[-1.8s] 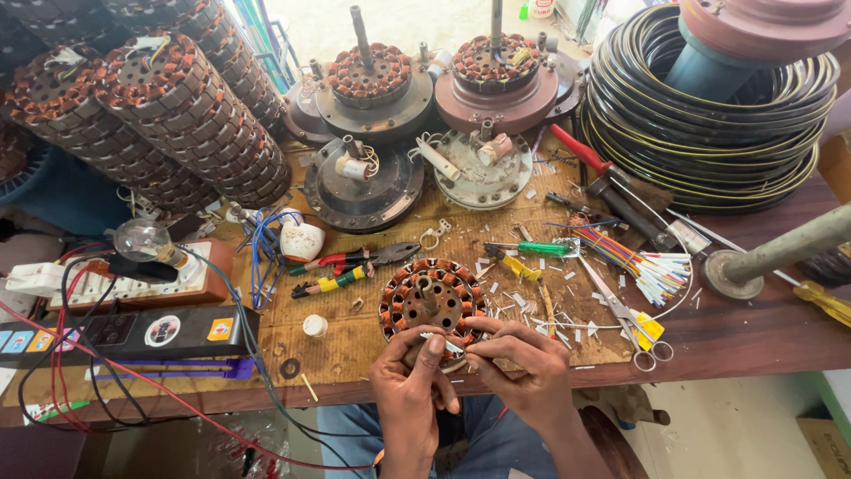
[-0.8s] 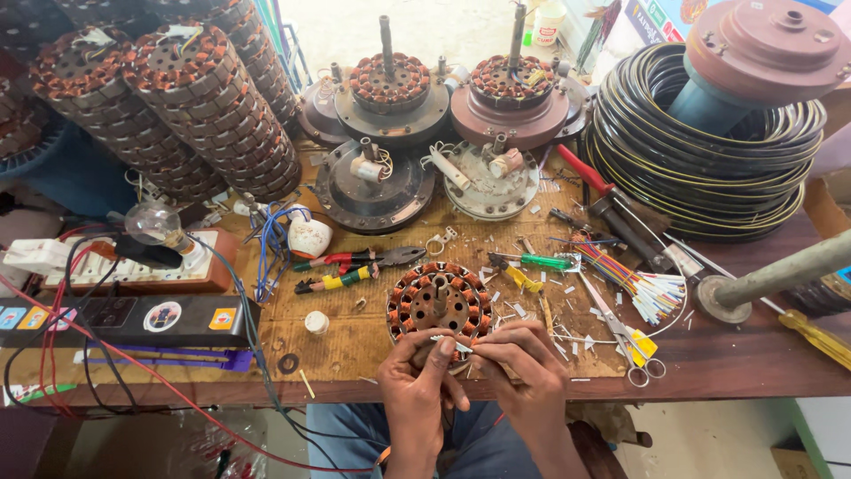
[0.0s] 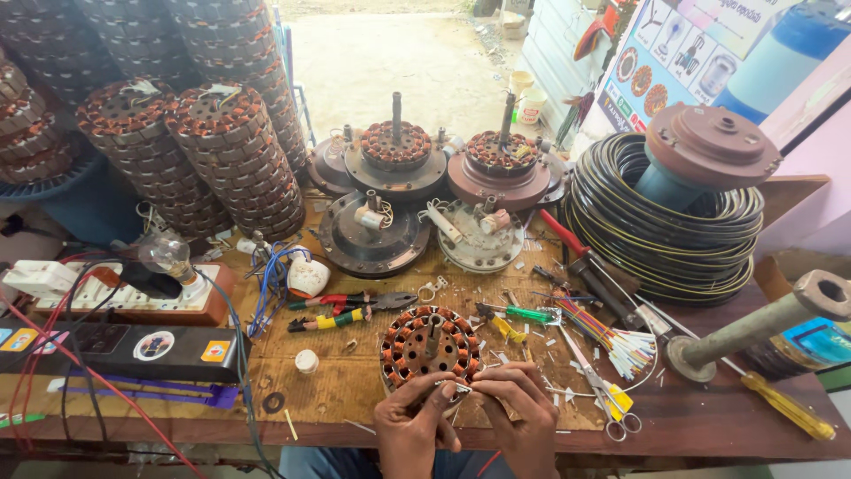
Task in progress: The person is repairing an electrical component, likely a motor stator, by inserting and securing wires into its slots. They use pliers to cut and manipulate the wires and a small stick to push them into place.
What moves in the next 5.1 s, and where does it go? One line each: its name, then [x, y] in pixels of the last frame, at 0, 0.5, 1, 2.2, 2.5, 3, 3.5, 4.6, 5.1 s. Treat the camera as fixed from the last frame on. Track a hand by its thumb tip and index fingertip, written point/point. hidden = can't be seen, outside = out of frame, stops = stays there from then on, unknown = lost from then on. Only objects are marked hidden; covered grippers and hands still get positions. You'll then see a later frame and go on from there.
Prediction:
small white insulating sleeve: [456, 386] [462, 387] [463, 388] hidden hidden hidden [412, 389] [451, 367] [448, 366]
left hand: [449, 385]/[453, 380] [456, 391]/[458, 382] [450, 391]/[452, 383] [487, 380]/[486, 359] [488, 377]/[487, 357] [452, 385]/[453, 369] [419, 400]/[423, 383] [442, 357]/[439, 353] [438, 356]/[433, 352]
right hand: [476, 393]/[479, 381] [470, 392]/[473, 380] [477, 385]/[479, 380] [486, 382]/[492, 370] [487, 378]/[493, 365] [503, 350]/[494, 340] [490, 342]/[485, 339] [491, 368]/[492, 368] [463, 376]/[473, 379]

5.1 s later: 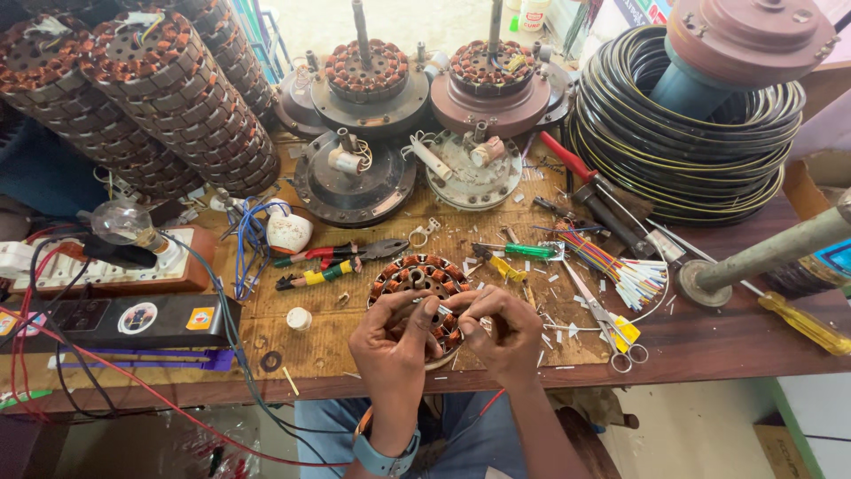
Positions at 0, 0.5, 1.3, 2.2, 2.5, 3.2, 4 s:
right hand: [460, 318]/[470, 320] [454, 320]/[464, 321] [447, 323]/[458, 320] [455, 318]/[463, 306] stops

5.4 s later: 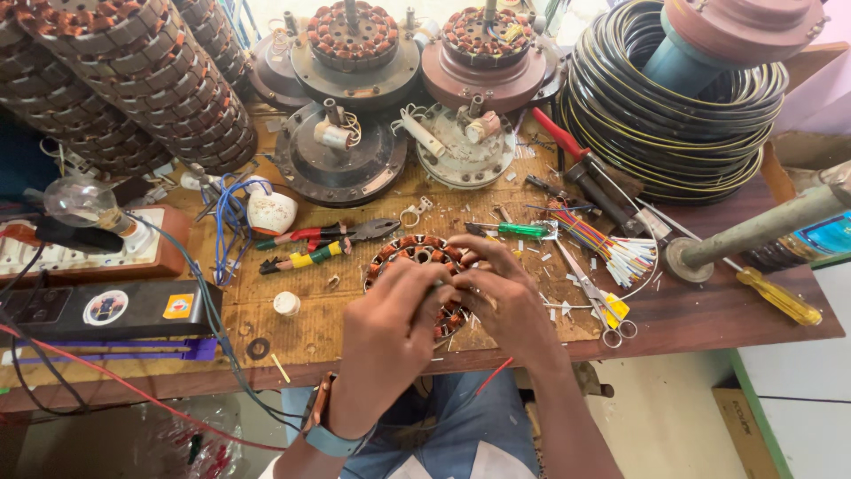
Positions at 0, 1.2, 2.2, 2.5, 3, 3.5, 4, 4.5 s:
small white insulating sleeve: hidden [381, 331] [397, 327] [396, 325] [393, 328] [401, 328] [408, 330] [422, 331]
left hand: [441, 287]/[441, 274] [378, 330]/[380, 329] [386, 318]/[390, 319] [389, 318]/[390, 317] [388, 324]/[391, 327] [399, 327]/[399, 327] [406, 331]/[404, 328] [427, 333]/[423, 330]
right hand: [460, 296]/[458, 282] [422, 341]/[419, 332] [424, 346]/[433, 348] [425, 344]/[434, 344] [418, 344]/[422, 324] [429, 339]/[431, 321] [433, 337]/[434, 320] [440, 341]/[440, 323]

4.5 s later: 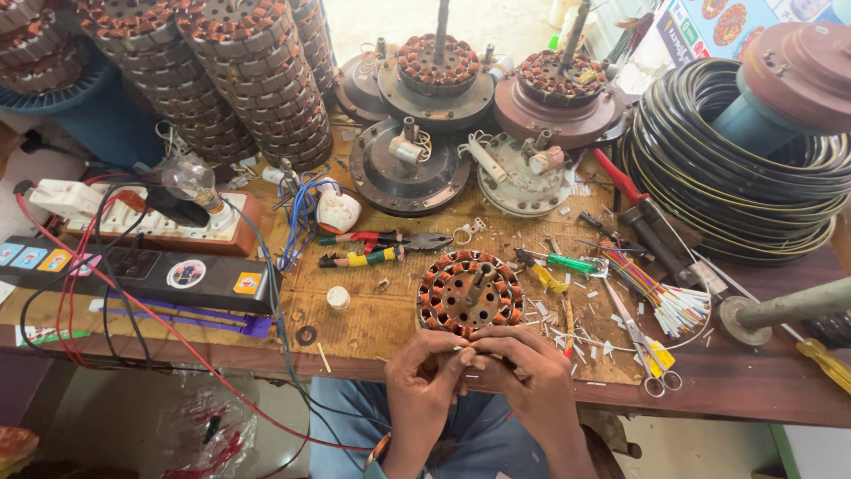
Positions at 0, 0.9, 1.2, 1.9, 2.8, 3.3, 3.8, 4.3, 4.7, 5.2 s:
small white insulating sleeve: [463, 349] hidden hidden hidden hidden hidden hidden hidden hidden [433, 307]
left hand: [467, 351]/[463, 347] [501, 348]/[500, 330] [504, 340]/[504, 321] [495, 313]/[495, 297] [479, 312]/[476, 296] [497, 302]/[497, 287] [496, 302]/[499, 285] [457, 385]/[454, 372] [418, 342]/[421, 333] [423, 303]/[432, 299]
right hand: [479, 361]/[481, 343] [505, 342]/[508, 333] [505, 337]/[506, 324] [510, 329]/[510, 320] [515, 329]/[516, 320] [523, 319]/[524, 312] [524, 330]/[521, 320] [520, 325]/[516, 307] [489, 314]/[486, 304] [482, 326]/[485, 319]

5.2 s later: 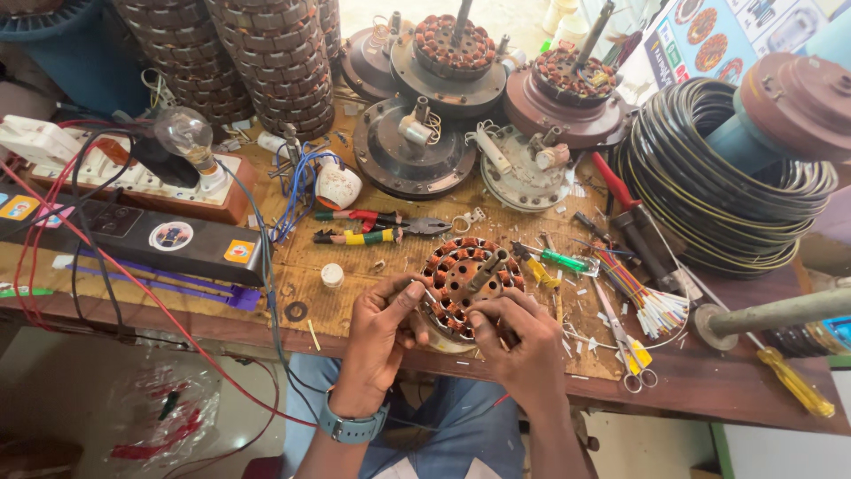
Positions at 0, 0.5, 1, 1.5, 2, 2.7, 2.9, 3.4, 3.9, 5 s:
small white insulating sleeve: [427, 293] [437, 302] [437, 302] [445, 302] [455, 306] [450, 307] [448, 311] [437, 298] [447, 307] [463, 314]
left hand: [417, 288]/[426, 285] [428, 293]/[432, 289] [431, 293]/[435, 289] [437, 297]/[437, 293] [443, 302]/[441, 296] [452, 310]/[436, 285] [457, 319]/[427, 280] [449, 306]/[431, 304] [454, 312]/[402, 262] [462, 318]/[431, 261]

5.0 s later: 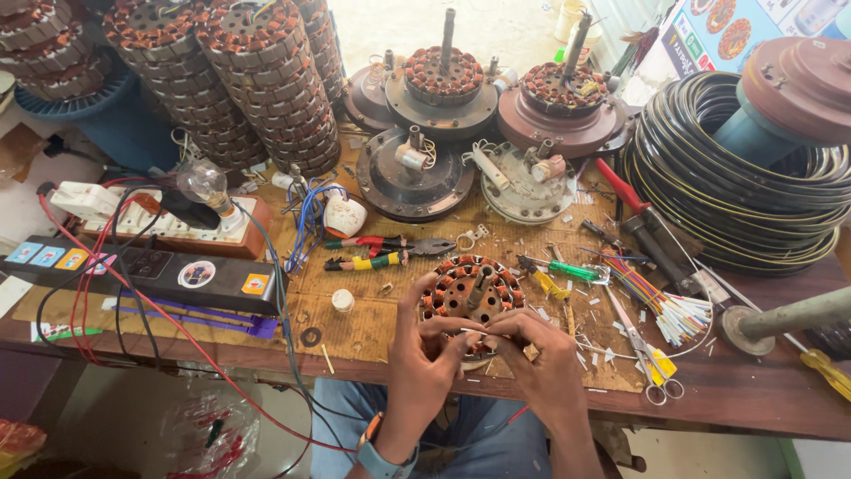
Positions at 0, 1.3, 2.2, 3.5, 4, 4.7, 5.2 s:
small white insulating sleeve: [472, 331] hidden [530, 321] [514, 330] [492, 339] [479, 345] [479, 343]
left hand: [470, 336]/[436, 281] [495, 317]/[482, 311] [411, 329]/[397, 307] [439, 323]/[385, 276] [382, 326]/[357, 298] [337, 366]/[318, 336] [458, 368]/[460, 359]
right hand: [489, 343]/[491, 331] [505, 330]/[502, 311] [568, 328]/[546, 318] [549, 314]/[539, 331] [503, 348]/[503, 327] [494, 339]/[496, 330] [493, 318]/[498, 301]

